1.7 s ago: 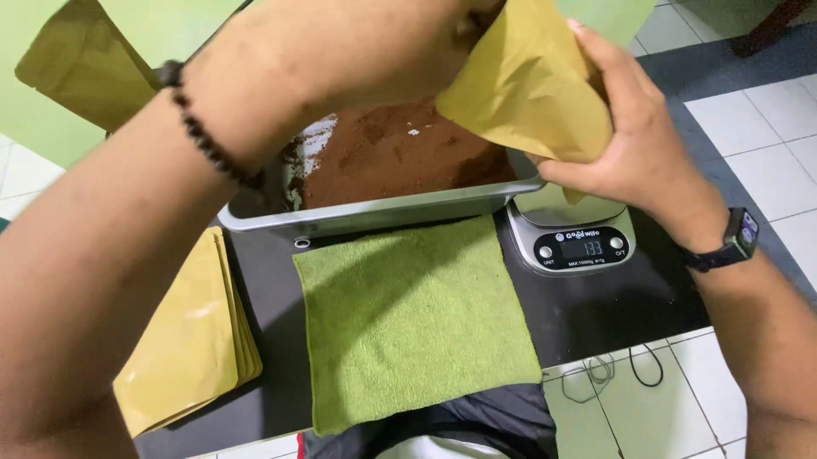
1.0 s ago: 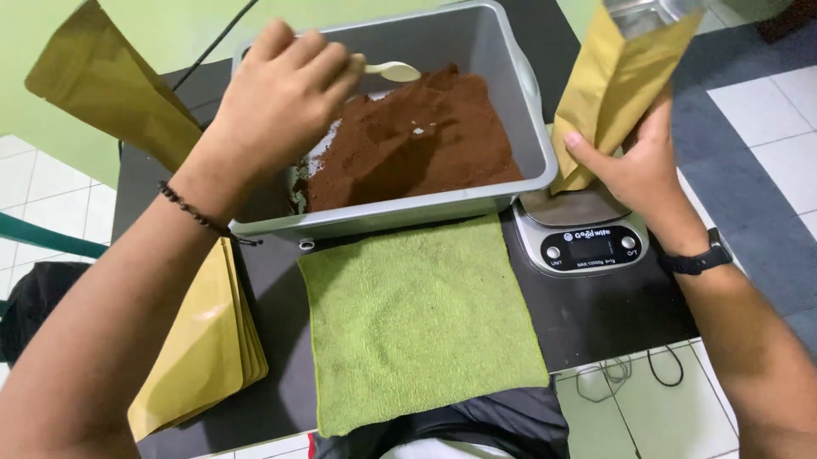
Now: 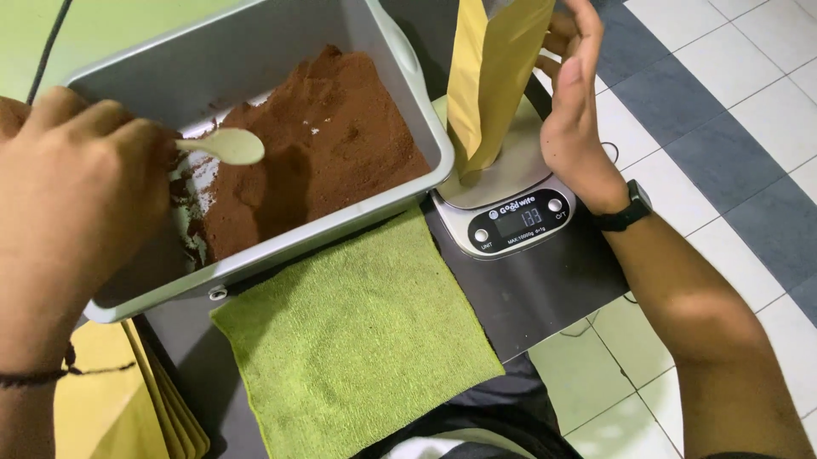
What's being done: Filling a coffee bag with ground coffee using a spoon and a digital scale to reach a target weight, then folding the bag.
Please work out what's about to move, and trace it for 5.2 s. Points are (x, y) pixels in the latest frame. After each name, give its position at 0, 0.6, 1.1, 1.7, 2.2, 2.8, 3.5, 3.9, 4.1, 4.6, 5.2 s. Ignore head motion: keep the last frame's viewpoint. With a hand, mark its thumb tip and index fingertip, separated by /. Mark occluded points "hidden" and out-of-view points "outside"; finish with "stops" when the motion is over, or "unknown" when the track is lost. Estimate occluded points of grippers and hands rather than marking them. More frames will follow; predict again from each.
open kraft paper coffee pouch: (492, 74) (492, 74) (492, 74) (448, 71) (459, 65) (437, 71) (476, 66) (512, 59) (517, 60) (506, 67) (506, 67)
white plastic spoon: (194, 144) (223, 158) (231, 14) (227, 3) outside hidden hidden (165, 81) (179, 131) (228, 173) (301, 160)
left hand: (158, 136)/(151, 152) (145, 162)/(168, 163) (101, 24)/(126, 25) (367, 5)/(373, 24) outside (260, 34)/(317, 9) unknown
right hand: (573, 62)/outside (591, 47)/(554, 2) (541, 110)/(542, 4) (447, 131)/outside (464, 134)/outside (455, 131)/outside (479, 118)/outside (497, 101)/(542, 8) (497, 113)/outside (596, 97)/outside (598, 76)/outside

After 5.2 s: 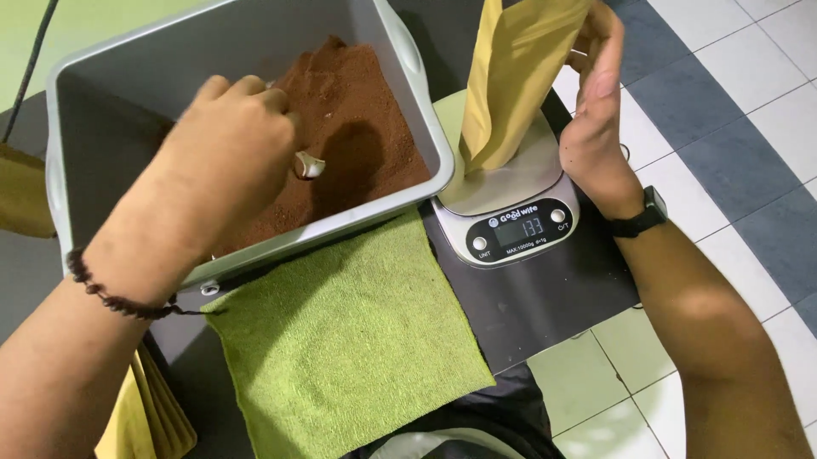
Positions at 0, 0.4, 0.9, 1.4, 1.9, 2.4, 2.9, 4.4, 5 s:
open kraft paper coffee pouch: (514, 77) (505, 63) (391, 72) (495, 52) (518, 90) (517, 86) (517, 86) (323, 264) (329, 280)
white plastic spoon: (300, 159) (159, 69) (150, 113) (144, 147) (138, 174) (189, 199) (247, 191) (166, 242) (166, 242)
left hand: (275, 152)/(274, 157) (95, 81)/(109, 72) unknown
right hand: (612, 90)/outside (466, 104)/outside (425, 147)/outside (459, 117)/outside (513, 138)/outside (701, 97)/(696, 33) (683, 62)/(645, 9) (376, 335)/(381, 334) (375, 324)/(373, 310)

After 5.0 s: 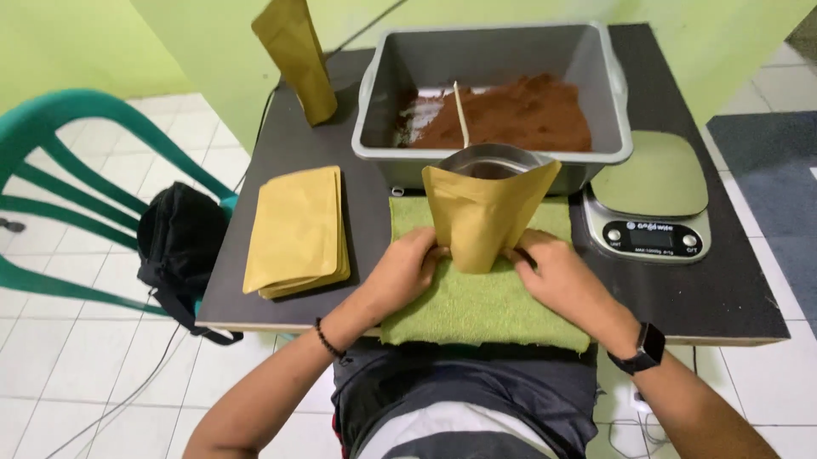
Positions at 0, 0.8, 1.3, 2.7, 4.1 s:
open kraft paper coffee pouch: (485, 210) (482, 191) (479, 191) (482, 203) (493, 190)
left hand: (446, 240)/(434, 250) (445, 233)/(431, 241) (449, 236)/(437, 244) (450, 241)/(445, 241) (463, 180)/(417, 181)
right hand: (511, 250)/(508, 244) (516, 237)/(514, 236) (512, 246)/(510, 242) (514, 245)/(511, 237) (542, 160)/(559, 171)

